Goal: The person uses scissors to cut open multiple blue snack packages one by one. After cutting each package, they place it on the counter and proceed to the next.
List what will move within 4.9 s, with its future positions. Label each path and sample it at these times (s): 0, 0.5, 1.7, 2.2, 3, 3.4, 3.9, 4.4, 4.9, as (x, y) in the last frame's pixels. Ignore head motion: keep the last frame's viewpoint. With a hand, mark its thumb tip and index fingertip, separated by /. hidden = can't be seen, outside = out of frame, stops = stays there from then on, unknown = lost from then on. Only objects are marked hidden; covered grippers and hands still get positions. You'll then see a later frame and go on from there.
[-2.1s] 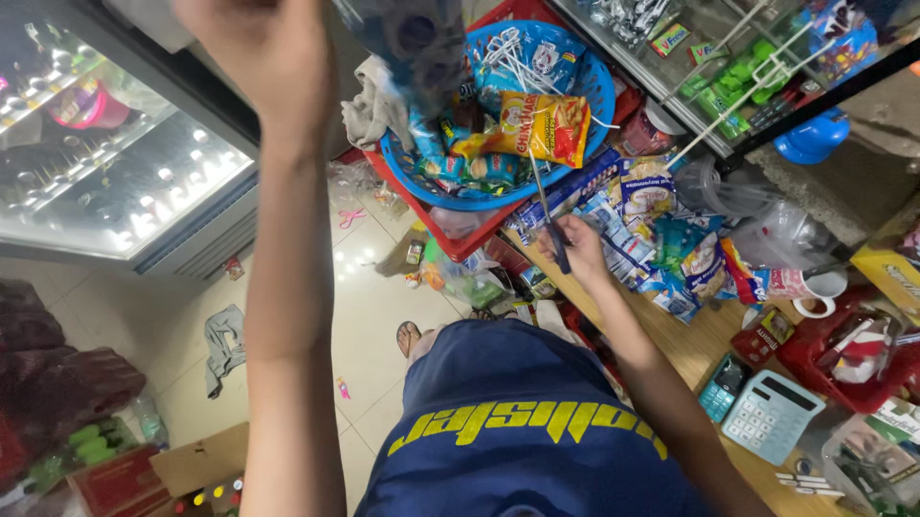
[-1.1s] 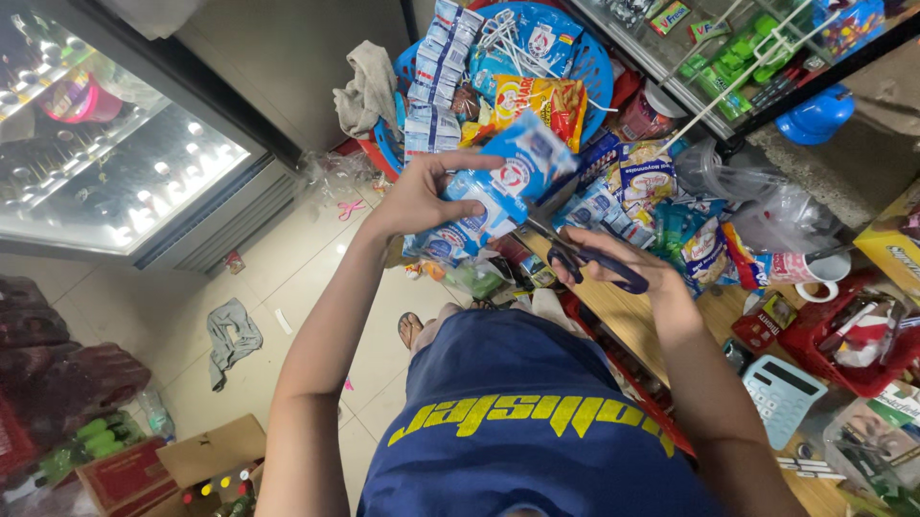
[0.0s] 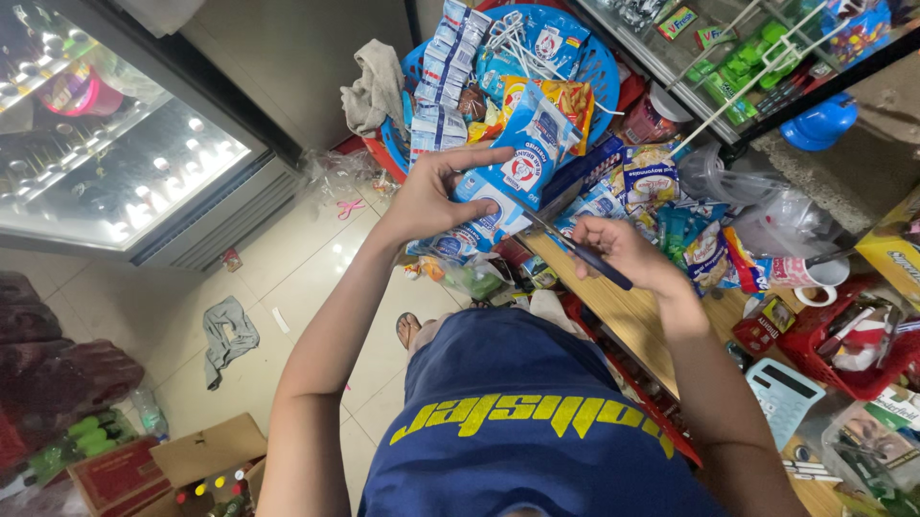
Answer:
dark-handled scissors: (566, 244) (559, 244) (579, 215) (620, 242) (565, 197) (560, 243) (557, 243) stops
strip of blue Bear Brand sachets: (482, 220) (487, 232) (494, 264) (493, 248) (453, 187) (470, 195) (470, 205) (476, 210) (487, 226)
blue Bear Brand sachet: (532, 146) (544, 164) (540, 202) (587, 213) (600, 196) stops
blue Bear Brand sachet: hidden hidden hidden hidden (465, 124) (510, 124) (522, 140) (527, 146) (544, 164)
left hand: (496, 214)/(512, 154) (507, 226)/(526, 171) (509, 263)/(528, 202) (504, 246)/(496, 172) (463, 219)/(447, 153) (480, 220)/(483, 136) (482, 229)/(497, 146) (482, 231)/(502, 155) (486, 224)/(524, 172)
right hand: (571, 260)/(575, 253) (561, 259)/(564, 251) (557, 230)/(563, 217) (599, 255)/(610, 241) (557, 218)/(562, 197) (561, 266)/(551, 244) (555, 272)/(554, 248) (555, 258)/(561, 251) (546, 262)/(547, 244)

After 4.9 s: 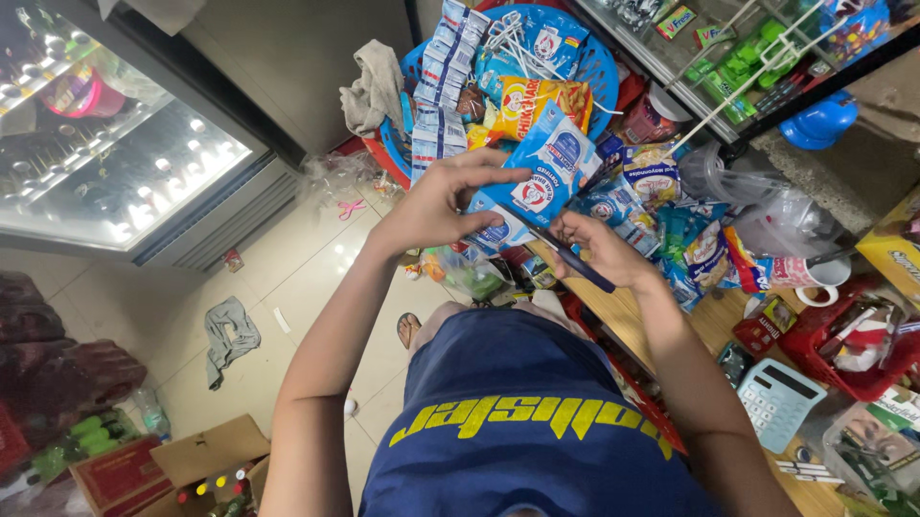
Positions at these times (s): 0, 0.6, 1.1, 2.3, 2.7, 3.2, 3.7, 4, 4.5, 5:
dark-handled scissors: (558, 250) (546, 245) (590, 219) (575, 168) (556, 222) (572, 245) (574, 247) (574, 246) (571, 246) (584, 242)
strip of blue Bear Brand sachets: (493, 228) (493, 233) (503, 260) (484, 190) (445, 185) (476, 217) (482, 217) (482, 218) (481, 222) (488, 233)
blue Bear Brand sachet: (551, 167) (553, 171) (546, 209) hidden hidden hidden hidden hidden hidden hidden
blue Bear Brand sachet: hidden hidden hidden (493, 166) (451, 92) (519, 137) (528, 141) (528, 144) (530, 146) (547, 152)
left hand: (492, 225)/(530, 175) (497, 234)/(528, 178) (501, 266)/(528, 215) (480, 216)/(455, 154) (460, 192)/(436, 106) (494, 222)/(515, 129) (497, 226)/(524, 132) (497, 227)/(524, 132) (492, 226)/(523, 138) (495, 232)/(522, 185)
right hand: (551, 263)/(552, 245) (546, 258)/(547, 246) (560, 234)/(572, 220) (553, 184)/(560, 180) (563, 248)/(547, 222) (580, 280)/(572, 243) (574, 279)/(566, 246) (572, 277)/(570, 248) (574, 269)/(579, 248) (590, 278)/(587, 247)

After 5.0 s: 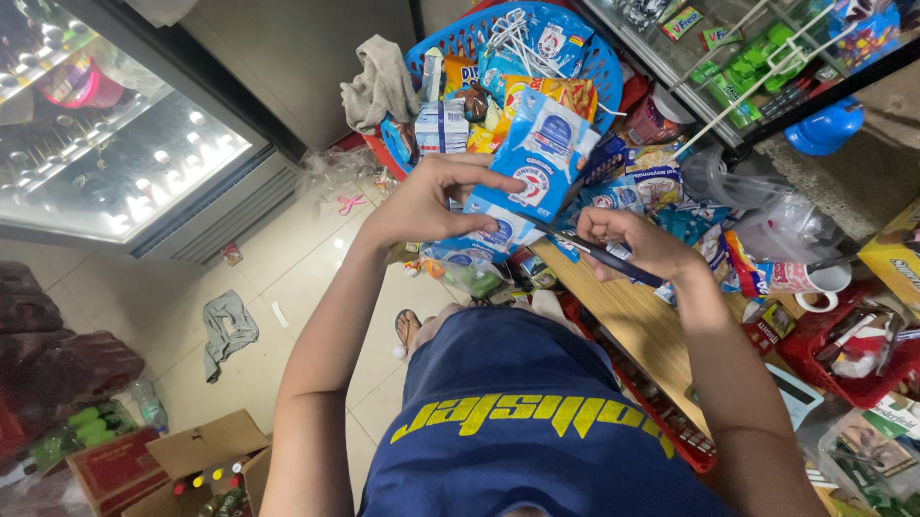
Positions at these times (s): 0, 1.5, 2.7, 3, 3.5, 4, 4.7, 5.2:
dark-handled scissors: (582, 246) (558, 242) (650, 188) (580, 212) (605, 149) (571, 244) stops
strip of blue Bear Brand sachets: (486, 236) (495, 243) (480, 232) (494, 224) (494, 194) (472, 200) (477, 208) (477, 207)
blue Bear Brand sachet: (545, 155) (557, 172) (607, 188) (625, 190) stops
blue Bear Brand sachet: hidden hidden hidden hidden (525, 157) (521, 127) (527, 134) (529, 135)
left hand: (493, 234)/(520, 187) (503, 243)/(536, 198) (480, 227)/(493, 205) (504, 213)/(507, 193) (490, 211)/(490, 173) (484, 202)/(489, 132) (492, 209)/(501, 137) (493, 209)/(501, 137)
right hand: (588, 281)/(586, 250) (566, 277)/(556, 236) (620, 198)/(649, 195) (552, 231)/(582, 218) (597, 156)/(595, 157) (567, 276)/(563, 239) (568, 277)/(560, 237) (566, 248)/(570, 242)

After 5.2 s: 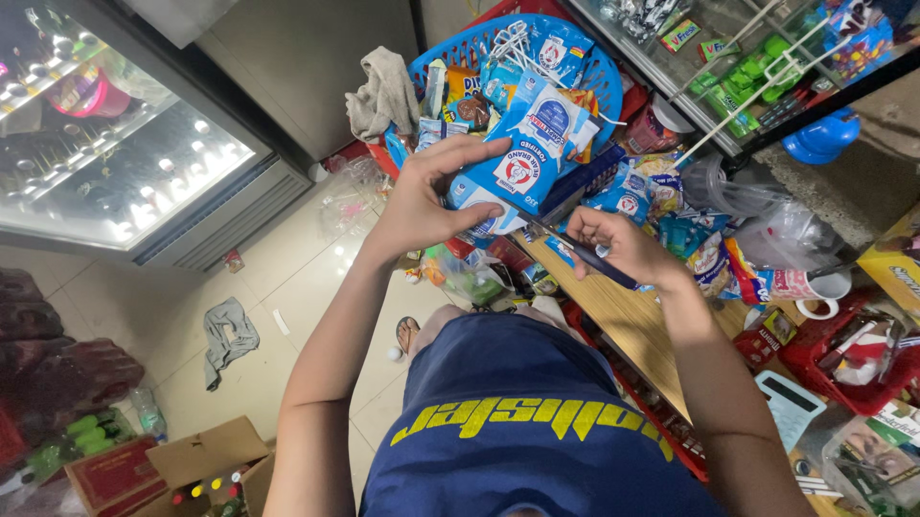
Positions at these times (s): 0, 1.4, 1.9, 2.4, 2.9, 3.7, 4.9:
dark-handled scissors: (569, 246) (561, 245) (556, 243) (566, 238) (663, 213) (615, 120) (583, 247)
strip of blue Bear Brand sachets: (483, 213) (499, 230) (500, 229) (493, 225) (492, 255) (510, 215) (488, 211)
blue Bear Brand sachet: (535, 142) (555, 167) (560, 164) (538, 143) (632, 191) (647, 209) (647, 209)
blue Bear Brand sachet: hidden hidden hidden hidden hidden (530, 157) (539, 134)
left hand: (498, 215)/(507, 144) (501, 232)/(527, 164) (503, 236)/(529, 168) (493, 229)/(510, 153) (498, 256)/(500, 186) (496, 232)/(498, 199) (496, 220)/(508, 150)
right hand: (569, 253)/(573, 248) (562, 265)/(562, 250) (563, 256)/(568, 249) (569, 242)/(574, 239) (636, 211)/(653, 207) (559, 146)/(585, 124) (578, 281)/(575, 246)

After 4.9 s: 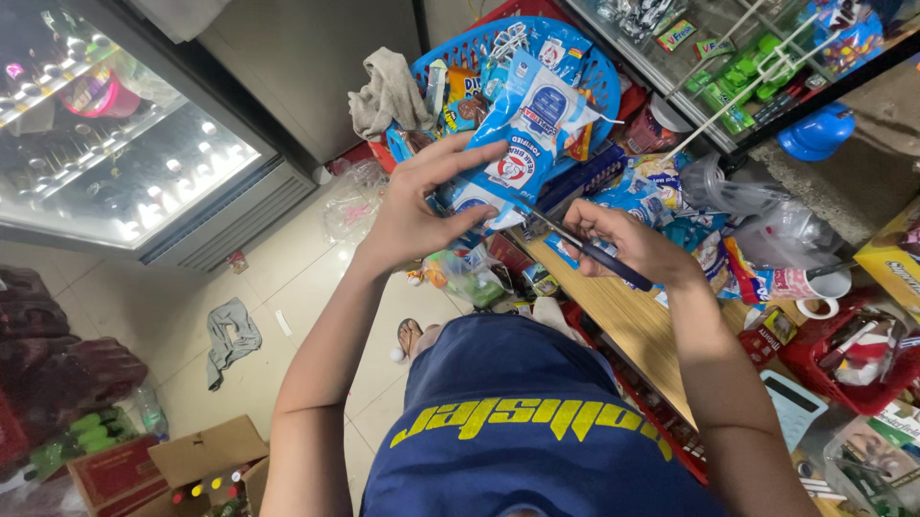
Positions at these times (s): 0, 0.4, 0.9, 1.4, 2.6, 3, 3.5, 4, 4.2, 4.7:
dark-handled scissors: (578, 244) (578, 242) (585, 245) (584, 247) (565, 251) (564, 243) (672, 290) (665, 270) (592, 276) (559, 261)
strip of blue Bear Brand sachets: (482, 208) (482, 209) (488, 219) (491, 254) (505, 253) (501, 256) (605, 296) (579, 267) (491, 262) (458, 229)
blue Bear Brand sachet: (532, 132) (536, 136) (539, 145) (563, 166) (563, 169) (554, 147) (631, 213) stops
blue Bear Brand sachet: hidden hidden hidden hidden hidden hidden hidden (605, 248) (499, 247) (478, 176)
left hand: (491, 218)/(501, 148) (493, 218)/(504, 149) (486, 226)/(508, 160) (502, 242)/(534, 178) (502, 248)/(537, 184) (508, 254)/(532, 173) (601, 273)/(616, 213) (568, 285)/(577, 225) (506, 261)/(497, 191) (455, 258)/(466, 163)
right hand: (573, 278)/(571, 243) (569, 271)/(579, 243) (584, 264)/(594, 250) (583, 283)/(583, 249) (568, 285)/(563, 244) (539, 285)/(556, 239) (615, 303)/(639, 279) (653, 259)/(658, 254) (579, 275)/(584, 272) (556, 260)/(546, 261)

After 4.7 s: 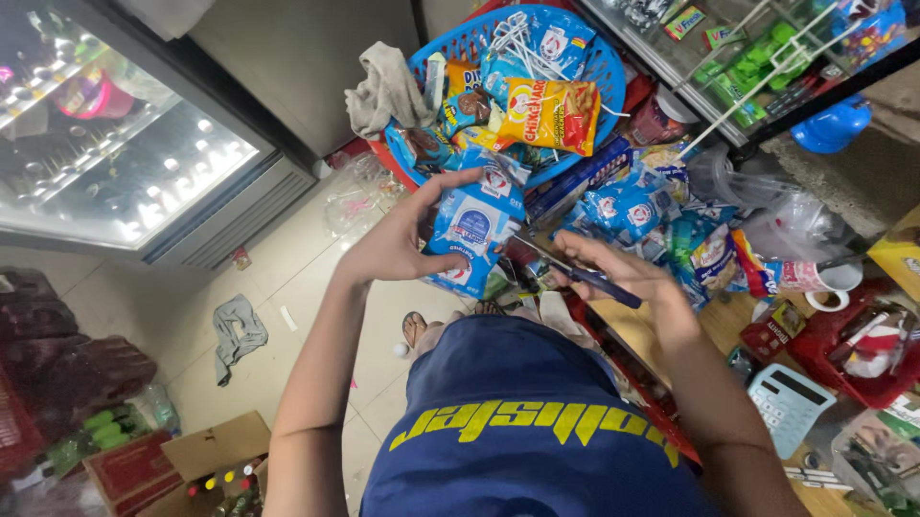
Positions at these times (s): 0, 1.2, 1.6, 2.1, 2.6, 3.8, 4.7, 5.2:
dark-handled scissors: (568, 269) (588, 264) (581, 267) (582, 260) (576, 259) (564, 254) (667, 197) (578, 228)
strip of blue Bear Brand sachets: (469, 241) (476, 234) (473, 243) (480, 237) (483, 238) (503, 258) (507, 283) (514, 249)
blue Bear Brand sachet: (489, 187) (527, 146) (540, 156) (541, 156) (543, 158) (565, 182) (607, 213) (609, 202)
left hand: (465, 270)/(477, 173) (476, 235)/(494, 156) (478, 241)/(501, 165) (479, 241)/(503, 166) (479, 239)/(504, 165) (506, 257)/(539, 181) (521, 278)/(544, 222) (517, 220)/(516, 210)
right hand: (565, 268)/(554, 268) (575, 267)/(564, 255) (569, 245)/(555, 256) (566, 273)/(552, 256) (572, 251)/(571, 258) (562, 277)/(565, 258) (622, 213)/(653, 201) (548, 244)/(565, 227)

